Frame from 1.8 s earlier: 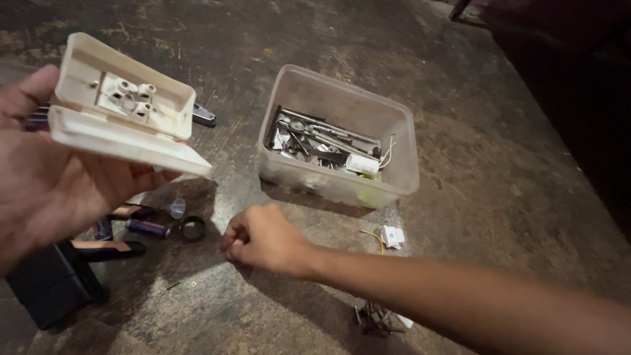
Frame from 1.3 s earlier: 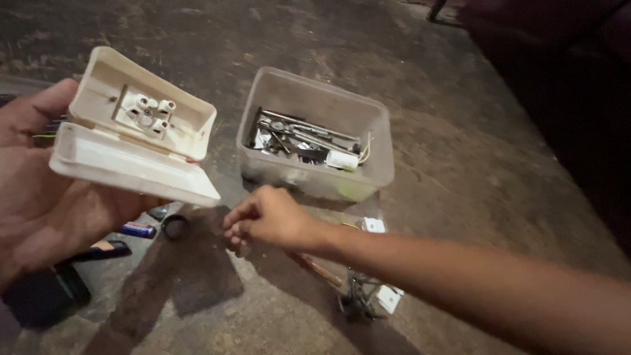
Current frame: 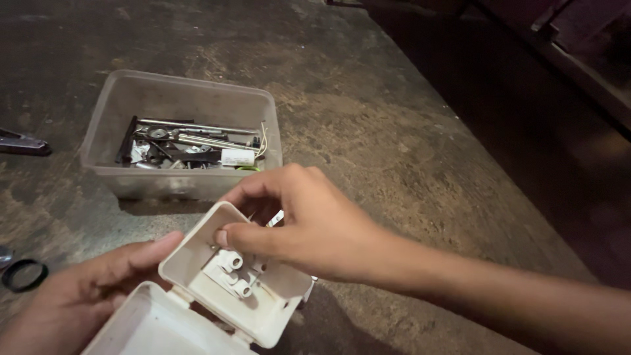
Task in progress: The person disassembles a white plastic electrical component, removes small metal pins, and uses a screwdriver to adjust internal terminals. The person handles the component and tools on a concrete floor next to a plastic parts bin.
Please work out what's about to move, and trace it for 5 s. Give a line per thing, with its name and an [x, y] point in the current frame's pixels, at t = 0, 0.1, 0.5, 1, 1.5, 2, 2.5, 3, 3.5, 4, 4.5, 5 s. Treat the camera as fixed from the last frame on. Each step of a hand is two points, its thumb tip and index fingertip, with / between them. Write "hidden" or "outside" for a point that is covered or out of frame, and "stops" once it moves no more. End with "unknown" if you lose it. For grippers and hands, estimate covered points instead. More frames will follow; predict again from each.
white hinged plastic socket box: [202, 301] [199, 302] [204, 305] [204, 317] [204, 318] [188, 309] [192, 302] [213, 320] [216, 280] [217, 257] [207, 271] [206, 255]
white five-hole socket insert: [235, 271] [235, 272] [241, 276] [238, 292] [236, 294] hidden hidden hidden hidden [177, 262] [176, 254] [182, 242]
small mounting screw: [213, 247] [213, 249] hidden hidden hidden hidden hidden hidden hidden [178, 252] [192, 220] [202, 208]
left hand: [144, 282]/[169, 247] [146, 272]/[170, 243] [177, 232]/[201, 256] [180, 254]/[202, 280] [180, 270]/[210, 279] [155, 232]/[185, 261] [172, 248]/[175, 242] [182, 282]/[178, 269] [183, 249]/[213, 270] [156, 236]/[153, 234] [169, 243]/[191, 242] [167, 223]/[191, 210]
right hand: [226, 237]/[220, 231] [223, 240]/[221, 232] [216, 248]/[224, 240] [213, 267]/[224, 253] [206, 271]/[211, 260] [198, 269]/[186, 242] [173, 262]/[183, 242] [196, 297]/[186, 278] [232, 254]/[191, 217] [217, 255]/[195, 205] [242, 202]/[191, 196] [249, 193]/[196, 178]

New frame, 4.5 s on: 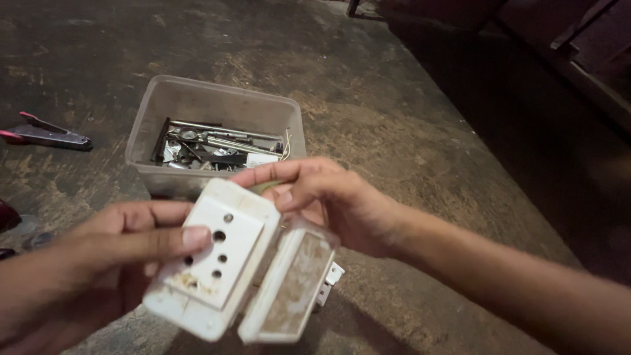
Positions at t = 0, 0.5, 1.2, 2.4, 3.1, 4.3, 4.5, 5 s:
white hinged plastic socket box: [240, 266] [238, 252] [196, 246] [197, 250] [192, 250] stops
white five-hole socket insert: [212, 248] [217, 238] [198, 236] [209, 242] [205, 242] stops
small mounting screw: [228, 218] [237, 208] [219, 205] hidden [225, 215] stops
left hand: [206, 238]/[220, 240] [207, 219]/[223, 209] [191, 213]/[204, 206] [207, 218]/[201, 209] [193, 225]/[179, 214] [199, 221]/[191, 206] stops
right hand: [280, 204]/[228, 196] [284, 195]/[231, 179] [235, 214]/[245, 198] [245, 214]/[248, 214] [241, 203]/[240, 197] [249, 210]/[243, 203] [240, 217]/[242, 220] [238, 222]/[237, 219]

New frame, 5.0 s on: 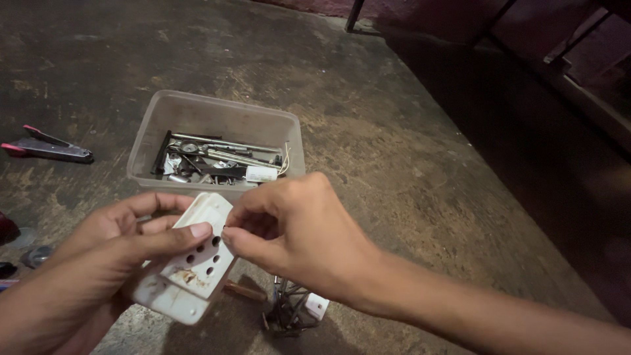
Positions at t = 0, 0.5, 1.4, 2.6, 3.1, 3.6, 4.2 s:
white hinged plastic socket box: [189, 261] [184, 260] [160, 243] [14, 191] [13, 187] [103, 165] outside
white five-hole socket insert: [202, 256] [201, 255] [168, 237] [6, 180] [1, 178] [96, 155] outside
small mounting screw: [224, 232] [223, 230] [222, 228] hidden hidden [138, 272] [138, 272]
left hand: [197, 233]/[190, 218] [198, 228]/[193, 218] [159, 211]/[150, 206] outside/[2, 172] outside [54, 121]/[85, 121] outside
right hand: [235, 235]/[234, 232] [229, 227]/[232, 230] [249, 232]/[239, 226] [151, 277]/[154, 272] [182, 246]/[176, 244] [236, 200]/[225, 198] [198, 268]/[184, 253]

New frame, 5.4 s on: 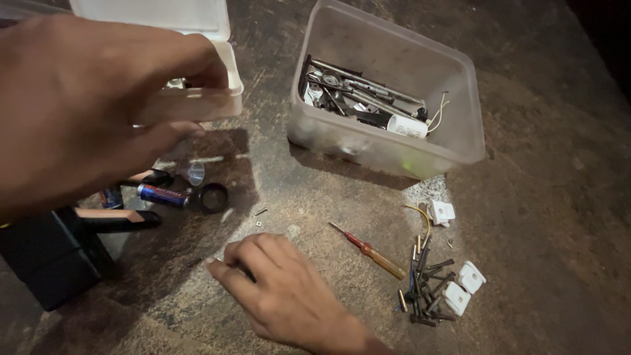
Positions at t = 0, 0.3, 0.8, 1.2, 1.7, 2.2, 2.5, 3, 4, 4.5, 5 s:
white hinged plastic socket box: [173, 49] [181, 54] [196, 59] [202, 54] [221, 69] [254, 134] [285, 271] outside [540, 256] [435, 266] [341, 268]
white five-hole socket insert: hidden hidden hidden hidden hidden [278, 155] [296, 264] [399, 304] [436, 81] [275, 70] [287, 147]
left hand: [196, 129]/[216, 90] [205, 135]/[220, 97] [227, 152]/[239, 114] [236, 150]/[242, 116] [251, 163]/[256, 137] [277, 141]/[264, 90] [304, 220]/[305, 163] [477, 210]/[447, 186] [437, 104]/[455, 12] [248, 24]/[313, 48] [339, 178]/[317, 169]
right hand: [234, 284]/[215, 265] [232, 281]/[212, 261] [225, 295]/[204, 268] [242, 273]/[237, 252] [268, 262]/[244, 227] [329, 225]/[304, 193] [488, 193]/[435, 148] unknown

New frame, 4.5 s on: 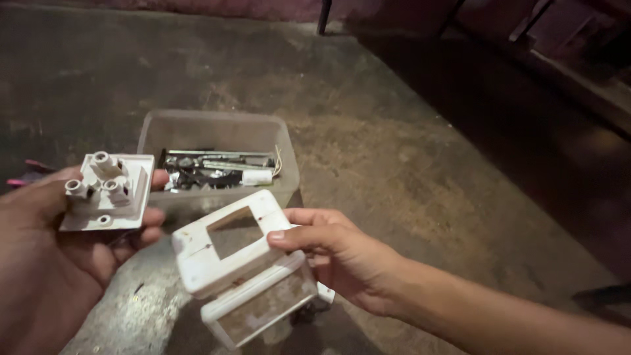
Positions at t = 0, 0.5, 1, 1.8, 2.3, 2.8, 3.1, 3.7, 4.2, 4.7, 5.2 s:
white hinged plastic socket box: [246, 266] [228, 303] [232, 268] [246, 208] [240, 226] [223, 220] [212, 223] [213, 209] [209, 191] [213, 211] [238, 229]
white five-hole socket insert: [107, 190] [148, 232] [185, 218] [177, 218] [170, 236] [158, 237] [154, 248] [158, 236] [154, 219] [158, 236] [179, 243]
red and amber screwdriver: [225, 291] [225, 291] [225, 291] [225, 291] [225, 291] [225, 291] [310, 248] [284, 241] stops
pile of dark screws and metal pins: [299, 306] [299, 306] [299, 306] [323, 302] [334, 300] [328, 266] [325, 262] [335, 271] [317, 251] [335, 303] [336, 252]
small white square plastic piece: [325, 293] hidden hidden [340, 289] [346, 275] [354, 260] [354, 260] [354, 260] [358, 256] stops
small white switch part with yellow wire: [293, 240] [293, 240] [293, 240] [293, 240] [320, 229] [320, 231] [320, 231] [320, 231] [320, 231] [328, 225] [333, 219]
left hand: [71, 175]/[134, 167] [195, 238]/[187, 238] [222, 242]/[215, 228] [223, 193]/[219, 191] [214, 207]/[207, 206] [204, 205]/[195, 203] [199, 200]/[193, 197] [202, 192]/[196, 189] [201, 177]/[197, 175] [202, 182]/[199, 181] [221, 209]/[210, 200]
right hand: [272, 238]/[254, 227] [252, 271]/[239, 270] [279, 237]/[260, 237] [268, 331]/[263, 291] [310, 279]/[293, 248] outside/[274, 322] [322, 320]/[302, 287] outside [298, 304]/[283, 267] [303, 284]/[300, 247] [325, 345]/[296, 310]

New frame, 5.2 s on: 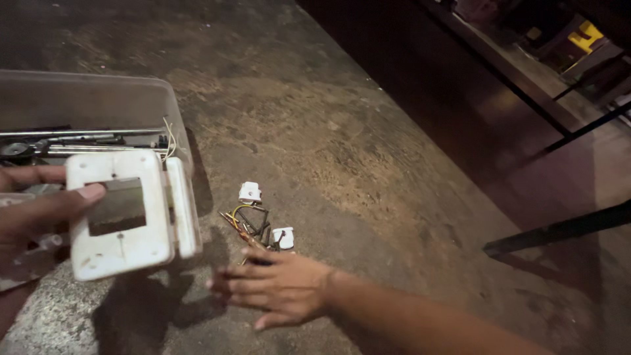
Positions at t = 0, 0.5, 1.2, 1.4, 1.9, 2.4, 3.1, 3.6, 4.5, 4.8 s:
white hinged plastic socket box: [131, 212] [175, 256] [53, 205] [81, 201] [99, 215] [103, 210] [96, 195] [127, 229] [135, 276] [192, 309]
white five-hole socket insert: [30, 242] [65, 289] outside outside [1, 276] [16, 264] [8, 253] [11, 276] [13, 320] [98, 340]
red and amber screwdriver: [245, 235] [245, 235] [245, 235] [245, 235] [245, 235] [245, 235] [235, 253] [228, 265] [248, 255] [258, 250]
left hand: [96, 189]/[82, 176] [133, 237]/[131, 223] [10, 199]/[2, 198] [33, 195]/[28, 192] [66, 214]/[51, 202] [81, 168]/[66, 159] [70, 179]/[59, 175] [85, 215]/[67, 205] [82, 276]/[73, 267] [154, 292]/[151, 286]
right hand: [256, 332]/[223, 295] [286, 217]/[256, 230] outside/[176, 342] outside outside/[207, 342] [274, 280]/[269, 268] [200, 292]/[198, 258] [259, 277]/[258, 266] [242, 266]/[230, 240] [212, 294]/[192, 293]

